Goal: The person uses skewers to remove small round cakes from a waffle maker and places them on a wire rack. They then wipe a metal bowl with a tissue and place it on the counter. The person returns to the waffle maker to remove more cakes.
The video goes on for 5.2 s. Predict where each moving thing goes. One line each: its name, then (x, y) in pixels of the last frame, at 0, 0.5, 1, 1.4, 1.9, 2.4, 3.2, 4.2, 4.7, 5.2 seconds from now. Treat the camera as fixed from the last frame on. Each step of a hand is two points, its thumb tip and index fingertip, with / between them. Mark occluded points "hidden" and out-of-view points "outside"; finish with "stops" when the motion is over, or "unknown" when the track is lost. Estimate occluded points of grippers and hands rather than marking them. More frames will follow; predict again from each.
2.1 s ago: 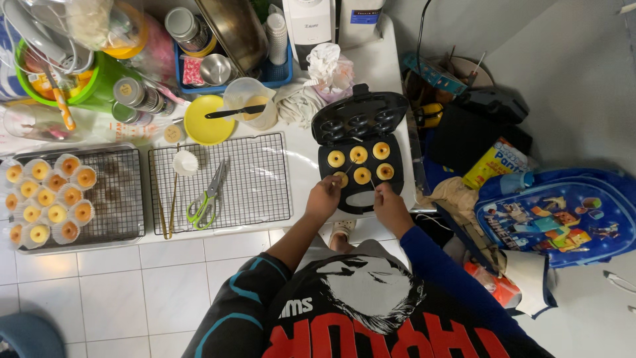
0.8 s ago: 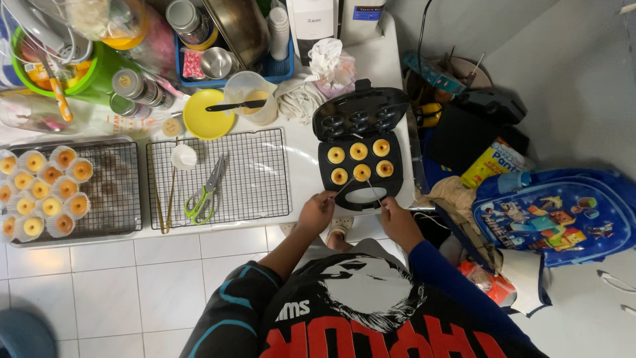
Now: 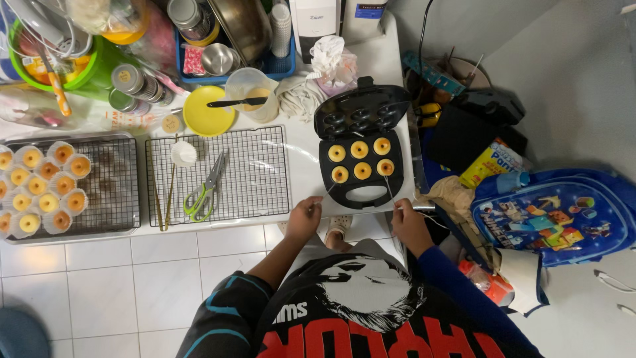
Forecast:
thin metal skewer: (329, 190) (324, 165) (322, 168) (320, 169) (327, 164) (327, 173) (335, 190) (374, 177) (378, 181) (370, 152)
thin metal skewer: (389, 189) (387, 159) (374, 163) (350, 166) (349, 166) (351, 175) (365, 187) (398, 183) (403, 186) (398, 159)
left hand: (319, 205)/(321, 198) (319, 172)/(321, 166) (314, 181)/(315, 174) (312, 183)/(313, 176) (318, 176)/(320, 169) (317, 190)/(318, 182) (326, 205)/(328, 196) (364, 187)/(366, 180) (362, 193)/(366, 186) (361, 159)/(365, 153)
right hand: (393, 212)/(395, 209) (392, 172)/(393, 168) (379, 181)/(380, 179) (359, 182)/(360, 178) (356, 178)/(358, 175) (358, 191)/(360, 188) (371, 203)/(374, 200) (403, 196)/(405, 190) (406, 205)/(408, 200) (405, 171)/(405, 168)

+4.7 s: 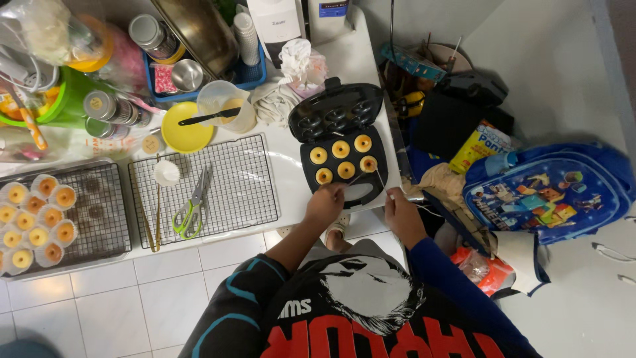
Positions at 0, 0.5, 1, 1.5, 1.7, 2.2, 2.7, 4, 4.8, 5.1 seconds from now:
thin metal skewer: (356, 179) (345, 151) (325, 172) (288, 177) (296, 172) stops
thin metal skewer: (382, 181) (373, 155) (353, 166) (326, 169) (320, 172) (322, 172) (327, 174) (326, 164) stops
left hand: (342, 192)/(345, 186) (337, 159)/(340, 153) (318, 185)/(319, 179) (281, 190)/(282, 184) (287, 185)/(288, 179) stops
right hand: (387, 200)/(388, 195) (382, 166)/(382, 163) (363, 186)/(365, 180) (334, 183)/(336, 178) (327, 184)/(329, 180) (329, 187)/(330, 184) (334, 186)/(336, 182) (336, 177)/(336, 173) (338, 178)/(335, 170) (340, 180)/(339, 176)

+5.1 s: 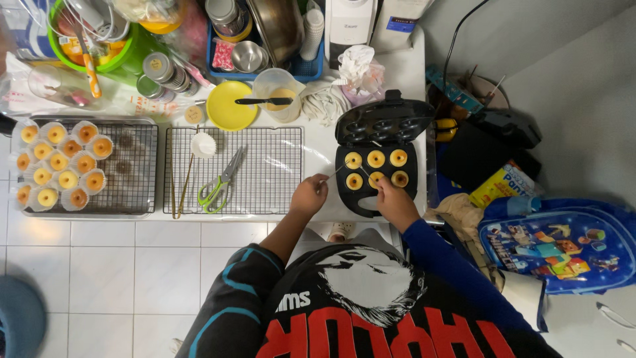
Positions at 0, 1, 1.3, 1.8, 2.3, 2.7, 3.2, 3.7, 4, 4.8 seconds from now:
thin metal skewer: (337, 171) (333, 175) (330, 175) (319, 179) (262, 169) (234, 168) (330, 181) (332, 193) (332, 195) (295, 190)
thin metal skewer: (367, 174) (365, 169) (356, 178) (335, 179) (278, 166) (284, 176) (359, 184) (366, 194) (359, 197) (313, 195)
small golden ring cake: (353, 160) (353, 160) (343, 163) (326, 165) (263, 151) stops
small golden ring cake: (354, 181) (354, 181) (354, 181) (354, 181) (354, 181) (354, 181) (354, 181) (354, 181) (348, 186) (303, 178)
left hand: (325, 184)/(326, 178) (324, 189)/(324, 183) (322, 189)/(322, 184) (312, 192)/(313, 186) (260, 179)/(260, 174) (235, 178)/(233, 173) (319, 194)/(320, 189) (323, 205)/(324, 200) (324, 208)/(324, 202) (286, 201)/(288, 195)
right hand: (379, 190)/(379, 185) (370, 187)/(373, 181) (363, 193)/(365, 189) (342, 192)/(344, 187) (284, 178)/(285, 172) (289, 184)/(291, 180) (371, 196)/(372, 193) (370, 211)/(373, 207) (367, 215)/(368, 210) (316, 210)/(319, 204)

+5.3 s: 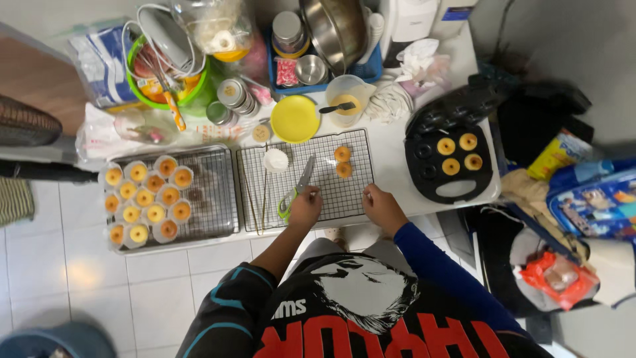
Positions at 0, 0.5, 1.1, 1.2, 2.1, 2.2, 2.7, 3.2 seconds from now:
thin metal skewer: (320, 182) (446, 162) outside outside (526, 203) (495, 182) (443, 155) (440, 148)
thin metal skewer: (362, 182) (463, 186) outside outside (545, 232) (547, 216) (486, 162) (477, 142)
left hand: (319, 196)/(317, 191) (420, 184)/(422, 179) outside outside (500, 220)/(499, 214) (478, 200)/(477, 193) (429, 171)/(428, 167) (438, 161)/(433, 157)
right hand: (363, 198)/(365, 194) (451, 210)/(454, 205) outside outside (521, 258)/(527, 244) (507, 232)/(512, 221) (492, 175)/(491, 171) (492, 158)/(488, 151)

